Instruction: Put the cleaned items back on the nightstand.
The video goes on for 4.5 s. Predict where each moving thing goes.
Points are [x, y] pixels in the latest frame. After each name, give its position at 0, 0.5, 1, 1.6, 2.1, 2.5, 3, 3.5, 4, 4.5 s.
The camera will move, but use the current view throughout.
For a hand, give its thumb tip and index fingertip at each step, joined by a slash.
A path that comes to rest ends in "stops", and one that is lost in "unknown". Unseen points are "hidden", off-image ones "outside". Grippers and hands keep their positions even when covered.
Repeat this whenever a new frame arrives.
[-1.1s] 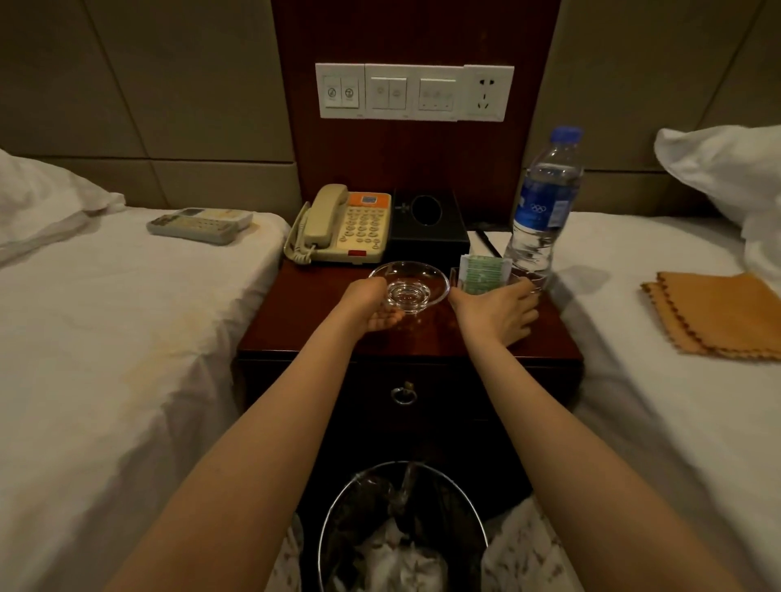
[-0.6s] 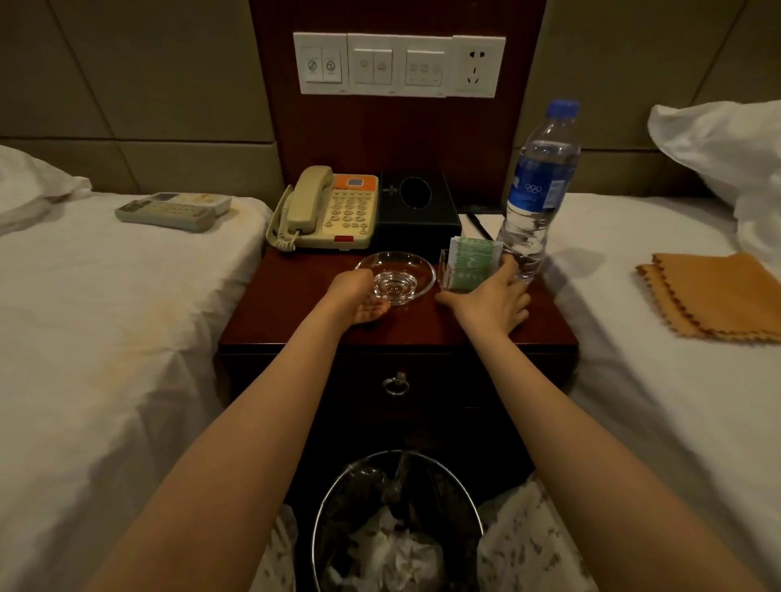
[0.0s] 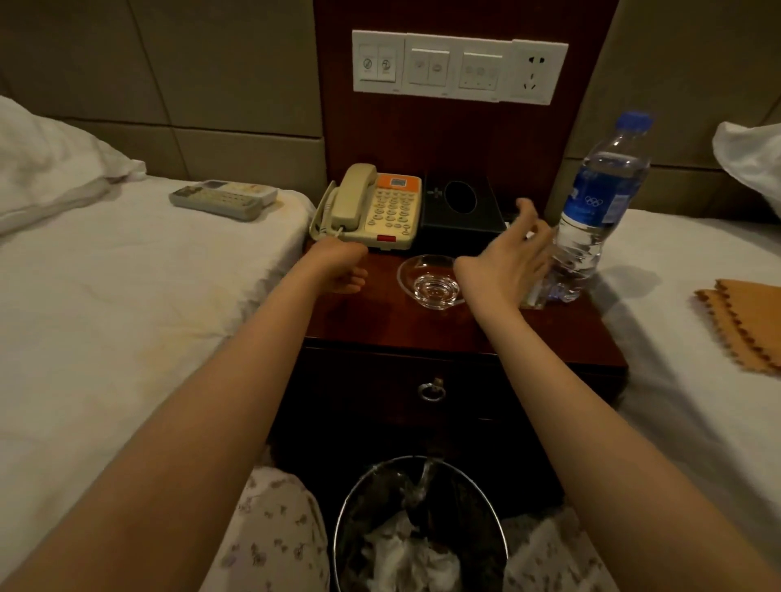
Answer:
grey remote control: [216, 201] [216, 201] [223, 204] [221, 204] [250, 200] [285, 246] [332, 277] [331, 283] stops
white remote control: [242, 190] [242, 190] [242, 190] [247, 192] [281, 194] [322, 237] [372, 266] [371, 277] stops
left hand: [365, 253]/[361, 257] [242, 221]/[247, 225] [218, 186]/[206, 195] [223, 192]/[218, 196] [271, 188]/[262, 195] [308, 235]/[286, 246] [348, 267]/[337, 267] [352, 276]/[319, 264] [347, 267]/[315, 275] [343, 267]/[315, 271]
right hand: [468, 257]/[519, 201] [302, 197]/[309, 183] [251, 185]/[261, 176] [231, 186]/[248, 193] [269, 191]/[279, 201] [312, 237]/[320, 247] [368, 270]/[379, 276] [369, 280]/[387, 288] [344, 297]/[389, 271] [354, 298]/[386, 270]

